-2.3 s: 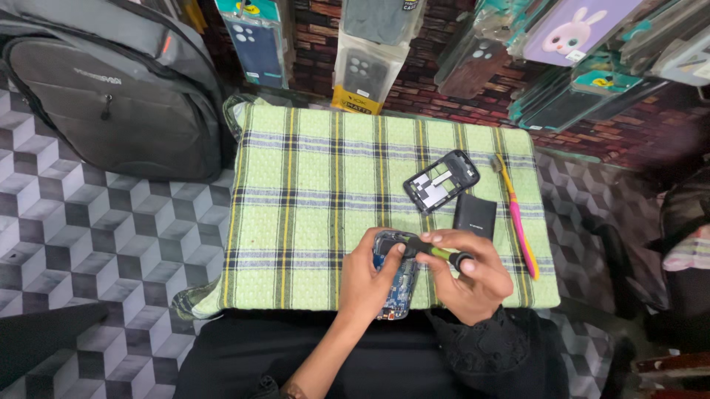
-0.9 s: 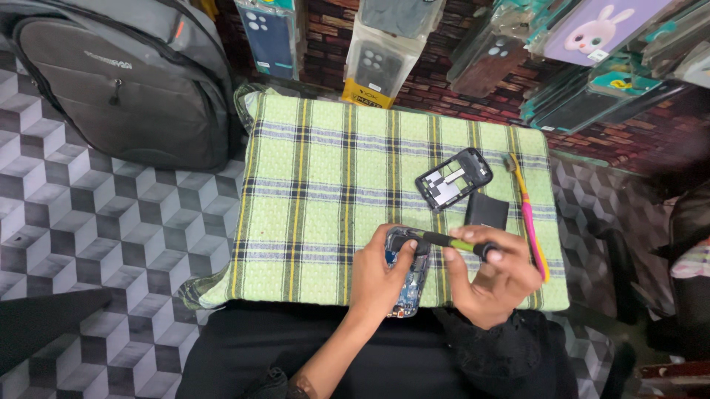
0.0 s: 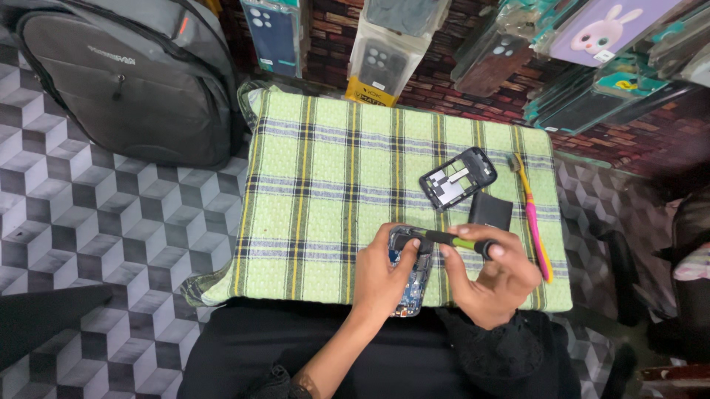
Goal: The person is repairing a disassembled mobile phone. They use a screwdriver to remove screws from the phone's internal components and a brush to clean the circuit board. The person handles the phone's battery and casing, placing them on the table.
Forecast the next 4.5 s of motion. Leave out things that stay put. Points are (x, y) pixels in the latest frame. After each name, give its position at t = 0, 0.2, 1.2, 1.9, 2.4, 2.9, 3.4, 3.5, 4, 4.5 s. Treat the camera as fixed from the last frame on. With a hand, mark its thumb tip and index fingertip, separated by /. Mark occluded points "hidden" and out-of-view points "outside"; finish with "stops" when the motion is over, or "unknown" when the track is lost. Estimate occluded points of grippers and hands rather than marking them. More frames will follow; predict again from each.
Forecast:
black and green screwdriver: (455, 241) (452, 243) (456, 239) (457, 238) (459, 235) (461, 234) (454, 236) (458, 236) (473, 240) (445, 220)
left hand: (417, 240)/(407, 230) (416, 241)/(408, 230) (417, 238)/(407, 226) (415, 239)/(405, 228) (416, 240)/(406, 228) (415, 239)/(406, 227) (414, 240)/(404, 229) (415, 239)/(405, 228) (415, 241)/(404, 218) (412, 247)/(398, 205)
right hand: (444, 247)/(496, 245) (432, 261)/(489, 257) (444, 243)/(497, 248) (450, 243)/(493, 240) (446, 241)/(495, 233) (453, 241)/(495, 231) (442, 241)/(492, 240) (448, 242)/(496, 235) (457, 244)/(514, 248) (433, 230)/(479, 216)

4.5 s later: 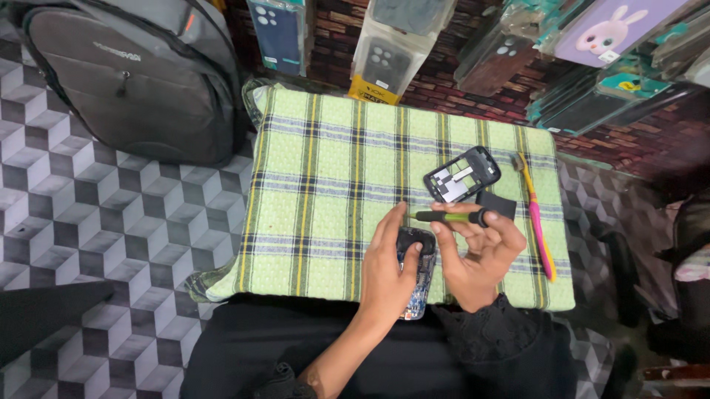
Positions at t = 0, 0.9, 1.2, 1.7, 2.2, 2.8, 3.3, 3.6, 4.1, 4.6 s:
black and green screwdriver: (449, 217) (453, 218) (452, 220) (441, 230) (438, 235) (437, 237) stops
left hand: (416, 244)/(403, 202) (412, 244)/(400, 204) (409, 242)/(382, 200) (411, 241)/(380, 196) (411, 239)/(387, 199) (411, 240)/(399, 209) (413, 241)/(404, 212) (415, 242)/(406, 214) stops
right hand: (437, 227)/(484, 213) (439, 225)/(487, 214) (437, 227)/(482, 216) (429, 239)/(477, 226) (425, 244)/(471, 232) (430, 252)/(472, 244) (429, 245)/(474, 238) (430, 246)/(475, 245) (425, 255)/(474, 255) (430, 256)/(479, 252)

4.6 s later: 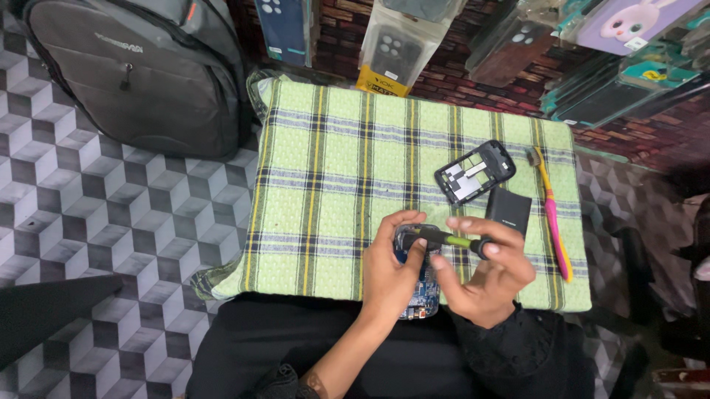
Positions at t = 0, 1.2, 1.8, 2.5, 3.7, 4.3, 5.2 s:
black and green screwdriver: (448, 239) (448, 238) (453, 233) (451, 239) (454, 240) (473, 229) (475, 237)
left hand: (423, 240)/(416, 213) (423, 242)/(418, 205) (424, 243)/(414, 196) (424, 242)/(411, 199) (425, 241)/(399, 198) (426, 248)/(402, 197) (429, 249)/(411, 201)
right hand: (437, 254)/(490, 251) (449, 242)/(493, 241) (445, 240)/(492, 233) (446, 245)/(487, 245) (443, 241)/(484, 240) (456, 233)/(513, 237) (454, 242)/(521, 237)

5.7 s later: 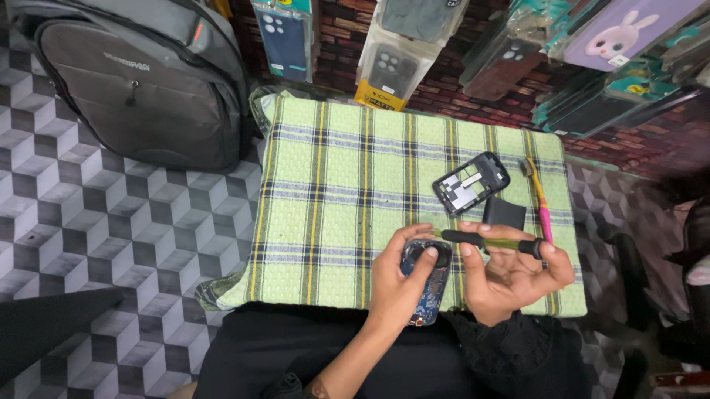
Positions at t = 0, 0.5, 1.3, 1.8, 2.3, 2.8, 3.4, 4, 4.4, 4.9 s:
black and green screwdriver: (486, 242) (531, 246) (515, 253) (633, 244) (622, 259) (669, 261) (685, 264) (582, 263) (543, 262) (495, 278)
blue phone circuit board: (427, 284) (424, 293) (413, 262) (454, 231) (430, 240) (435, 256) (455, 263) (456, 239) (446, 234) (446, 234)
phone front housing with display: (426, 283) (423, 292) (414, 261) (455, 230) (432, 239) (429, 253) (432, 249) (395, 216) (365, 203) (372, 204)
left hand: (434, 250)/(431, 228) (409, 234)/(424, 238) (374, 195)/(386, 192) (375, 219)/(361, 241) (403, 203)/(439, 212) (427, 215)/(457, 210) (415, 207)/(449, 201) (362, 184)/(395, 165) (323, 177)/(357, 150) (331, 175)/(367, 149)
right hand: (465, 244)/(537, 243) (470, 245)/(544, 244) (431, 264)/(444, 217) (477, 239)/(505, 197) (450, 243)/(479, 205) (449, 239)/(482, 213) (465, 243)/(507, 221) (466, 221)/(474, 198) (451, 273)/(455, 238) (442, 297)/(422, 260)

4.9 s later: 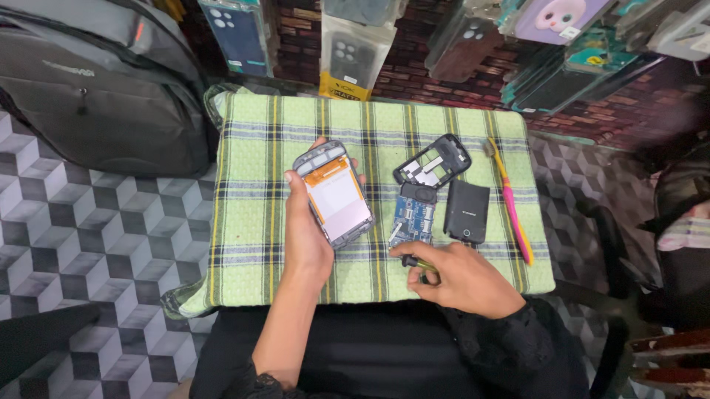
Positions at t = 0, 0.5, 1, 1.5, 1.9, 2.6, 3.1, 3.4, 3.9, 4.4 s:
black and green screwdriver: (422, 266) (473, 209) (500, 198) (498, 204) stops
pink and yellow toothbrush: (509, 199) (509, 199) (509, 199) (530, 199) (553, 194) (481, 230) (440, 228) (435, 222) (509, 239) (529, 225)
blue phone circuit board: (413, 219) (413, 219) (413, 219) (413, 219) (413, 219) (413, 219) (406, 235) (409, 234) (425, 231) (425, 238)
phone front housing with display: (333, 196) (345, 200) (359, 203) (362, 208) (366, 216) (355, 221) (371, 232) (378, 237) (387, 239) (403, 277)
left hand: (286, 169)/(325, 140) (298, 171)/(337, 144) (313, 171)/(353, 149) (315, 173)/(368, 168) (317, 175)/(372, 175) (348, 188)/(357, 186) (369, 204)/(359, 188) (372, 226)/(362, 174) (394, 216)/(375, 177) (395, 225)/(414, 209)
right hand: (413, 284)/(392, 249) (463, 213)/(474, 182) (484, 199)/(498, 174) (505, 206)/(514, 193) (487, 199)/(497, 177) (420, 221)/(444, 185) (412, 222)/(422, 179) (413, 222)/(420, 180) (438, 216)/(460, 218) (440, 217)/(451, 184)

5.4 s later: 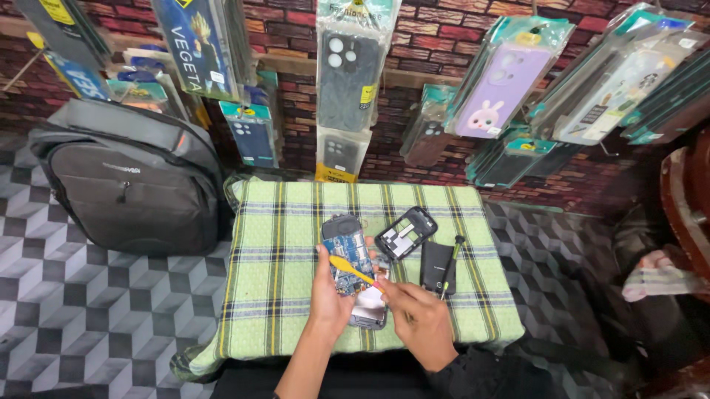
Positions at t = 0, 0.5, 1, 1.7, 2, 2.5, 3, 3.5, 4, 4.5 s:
pink and yellow toothbrush: (379, 286) (395, 295) (392, 303) (404, 273) (401, 280) (399, 278) (400, 277) (380, 307) (428, 269) (465, 267)
blue phone circuit board: (347, 254) (341, 254) (349, 256) (360, 264) (357, 266) (368, 271) (355, 265) (336, 255) (341, 255) (364, 270)
left hand: (318, 242)/(364, 234) (312, 244)/(355, 234) (321, 244)/(364, 239) (334, 250)/(373, 250) (332, 251)/(371, 247) (334, 253)/(375, 255) (326, 250)/(371, 251) (305, 249)/(348, 238) (313, 245)/(353, 234) (356, 256)/(367, 248)
right hand: (389, 298)/(380, 276) (415, 304)/(392, 286) (398, 310)/(390, 294) (412, 285)/(407, 267) (405, 287)/(400, 284) (416, 286)/(404, 267) (409, 287)/(403, 269) (388, 315)/(377, 299) (433, 278)/(432, 261) (465, 280)/(468, 268)

